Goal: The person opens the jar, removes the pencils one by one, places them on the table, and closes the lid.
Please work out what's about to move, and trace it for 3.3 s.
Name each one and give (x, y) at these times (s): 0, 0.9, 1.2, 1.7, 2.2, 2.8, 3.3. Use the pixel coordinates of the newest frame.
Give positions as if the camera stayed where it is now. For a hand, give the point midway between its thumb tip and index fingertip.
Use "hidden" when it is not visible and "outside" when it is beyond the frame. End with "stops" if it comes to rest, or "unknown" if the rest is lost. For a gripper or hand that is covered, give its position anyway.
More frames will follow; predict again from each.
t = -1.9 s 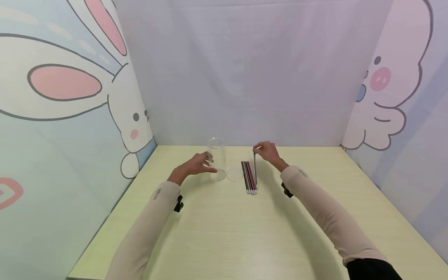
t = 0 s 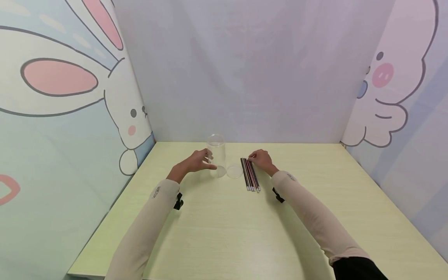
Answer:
translucent round jar lid: (234, 171) (234, 171) (234, 171) (234, 171) (235, 160) (224, 132) (215, 139)
right hand: (250, 159) (248, 156) (239, 159) (230, 173) (232, 161) (217, 133) (209, 140)

